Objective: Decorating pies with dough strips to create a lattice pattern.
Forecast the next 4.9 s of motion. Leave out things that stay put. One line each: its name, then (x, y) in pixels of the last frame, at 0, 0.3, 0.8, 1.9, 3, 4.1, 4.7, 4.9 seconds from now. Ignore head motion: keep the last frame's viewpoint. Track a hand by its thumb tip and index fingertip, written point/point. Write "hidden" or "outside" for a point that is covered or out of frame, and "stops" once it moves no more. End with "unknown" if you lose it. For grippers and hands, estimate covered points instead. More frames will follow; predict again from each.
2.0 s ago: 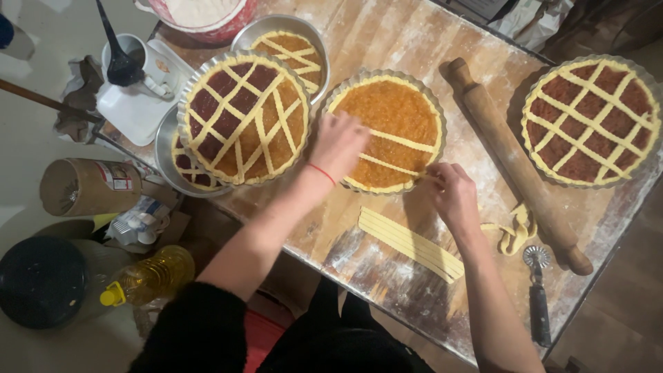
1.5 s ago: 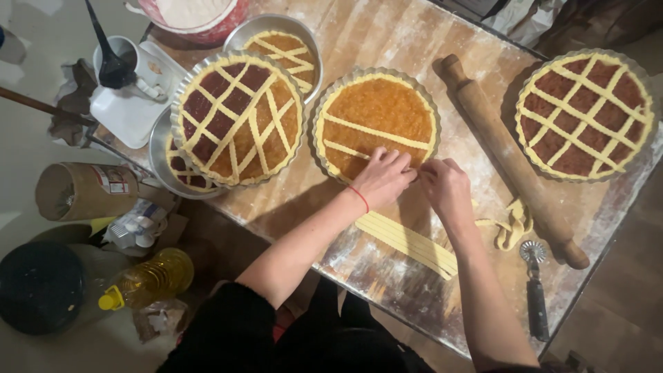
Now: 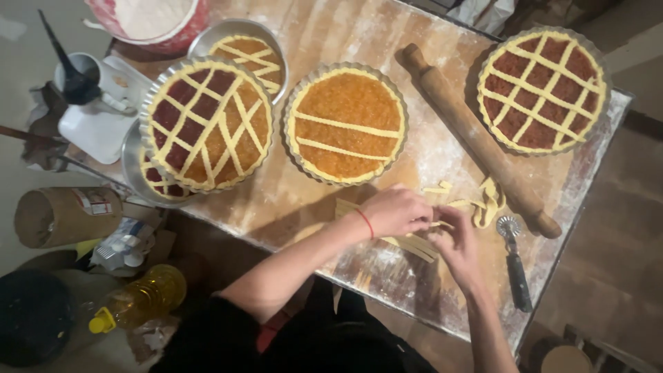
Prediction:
orange jam pie in fluted tin: (346, 124) (346, 124) (346, 124) (346, 124) (346, 124) (355, 146) stops
dough strip: (344, 152) (344, 152) (344, 152) (344, 152) (344, 152) (335, 137) stops
dough strip: (437, 224) (403, 191) (364, 105) (348, 106) (339, 104) (382, 156) stops
left hand: (428, 230)/(425, 226) (421, 185)/(420, 182) (319, 84)/(318, 83) (370, 113)/(378, 111) (386, 114)/(388, 113) (335, 174)/(295, 152) (359, 208)/(353, 184) (408, 232)/(412, 221)
right hand: (425, 233)/(436, 213) (379, 208)/(383, 187) (409, 121)/(402, 114) (407, 121)/(406, 108) (421, 159)/(423, 149) (410, 106)/(393, 93) (437, 258)/(437, 249) (435, 256)/(438, 249)

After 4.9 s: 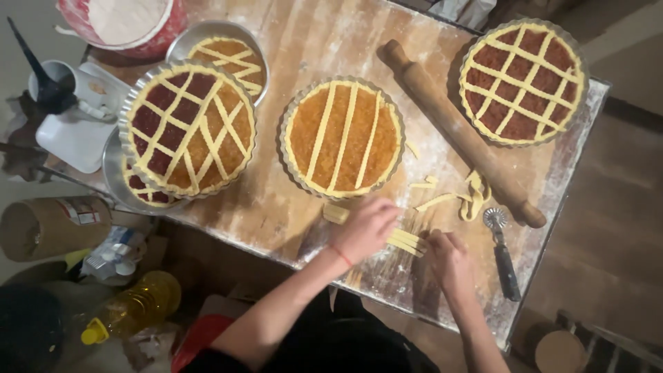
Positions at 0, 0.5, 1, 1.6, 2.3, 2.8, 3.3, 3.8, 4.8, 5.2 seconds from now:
dough strip: (399, 234) (394, 232) (386, 197) (337, 147) (337, 137) (340, 137) (344, 134) (347, 134) (334, 141) (334, 141)
left hand: (399, 221)/(403, 211) (416, 242)/(421, 236) (382, 199)/(382, 197) (297, 174)/(297, 170) (302, 178)/(301, 179) (304, 179)/(299, 181) (362, 122)/(373, 105) (373, 107)/(376, 105) (417, 240)/(420, 230) (417, 245)/(415, 240)
right hand: (427, 244)/(430, 238) (425, 243)/(432, 235) (380, 232)/(377, 214) (380, 124)/(379, 129) (376, 99)/(371, 96) (379, 103)/(375, 92) (380, 101)/(374, 93) (387, 95)/(383, 87) (424, 256)/(426, 249) (421, 251)/(428, 239)

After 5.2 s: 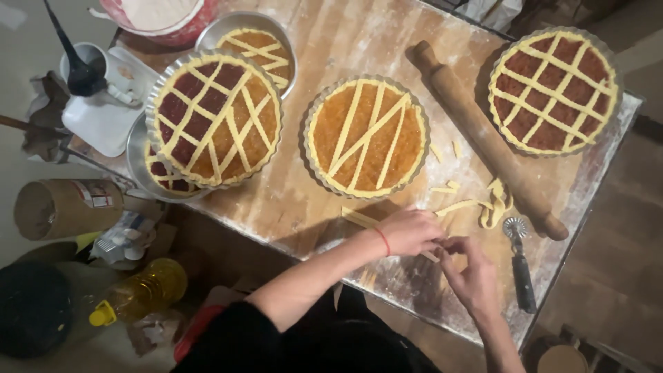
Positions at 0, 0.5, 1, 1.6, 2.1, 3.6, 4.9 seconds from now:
dough strip: (404, 240) (379, 191) (334, 122) (328, 116) (330, 113) (335, 128) (335, 128)
left hand: (436, 249)/(434, 244) (372, 178)/(373, 176) (302, 150)/(298, 150) (306, 151)/(301, 151) (310, 149)/(308, 149) (405, 147)/(399, 150) (339, 220)/(341, 213)
right hand: (440, 255)/(448, 244) (398, 221)/(393, 212) (388, 108)/(379, 101) (374, 90)/(366, 85) (374, 89)/(370, 82) (442, 269)/(442, 256) (420, 227)/(409, 219)

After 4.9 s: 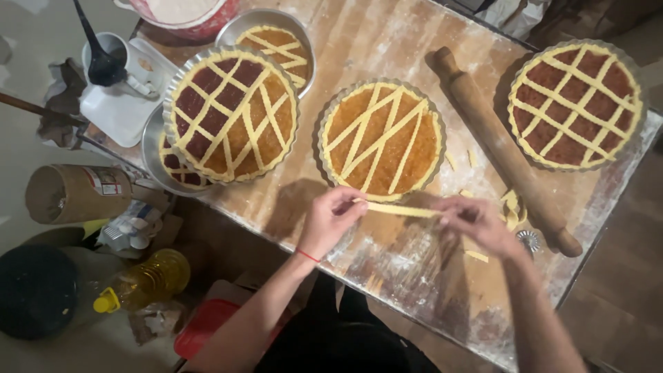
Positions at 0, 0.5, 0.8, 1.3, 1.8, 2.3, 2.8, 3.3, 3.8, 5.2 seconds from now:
dough strip: (400, 210) (405, 164) (404, 161) (408, 166) (402, 164) (405, 160) (419, 149) (427, 139) hidden (403, 160)
bunch of dough scraps: (512, 210) (512, 210) (512, 210) (512, 210) (512, 210) (512, 210) (512, 210) (512, 210) (512, 210) (465, 208)
left hand: (366, 207)/(368, 200) (367, 189)/(366, 191) (382, 183)/(380, 169) (381, 192)/(379, 188) (371, 187)/(369, 182) (370, 188)/(361, 189) (401, 169)/(413, 162) (429, 140)/(429, 142) (432, 130)/(433, 131) (370, 247)/(370, 243)
right hand: (444, 219)/(432, 210) (442, 143)/(433, 136) (434, 149)/(423, 143) (443, 153)/(432, 148) (440, 146)/(431, 140) (443, 136)/(439, 127) (448, 137)/(441, 126) (447, 131)/(446, 130) (473, 155)/(476, 149) (472, 230)/(480, 215)

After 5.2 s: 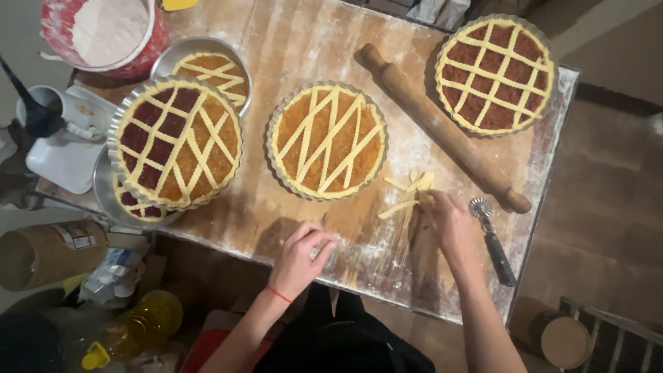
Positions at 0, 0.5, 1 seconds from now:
bunch of dough scraps: (417, 189) (403, 190) (432, 233)
left hand: (332, 244)/(332, 240) (339, 249)/(338, 244) (344, 250)/(345, 242)
right hand: (429, 208)/(434, 192) (400, 199)/(405, 180) (446, 232)/(451, 213)

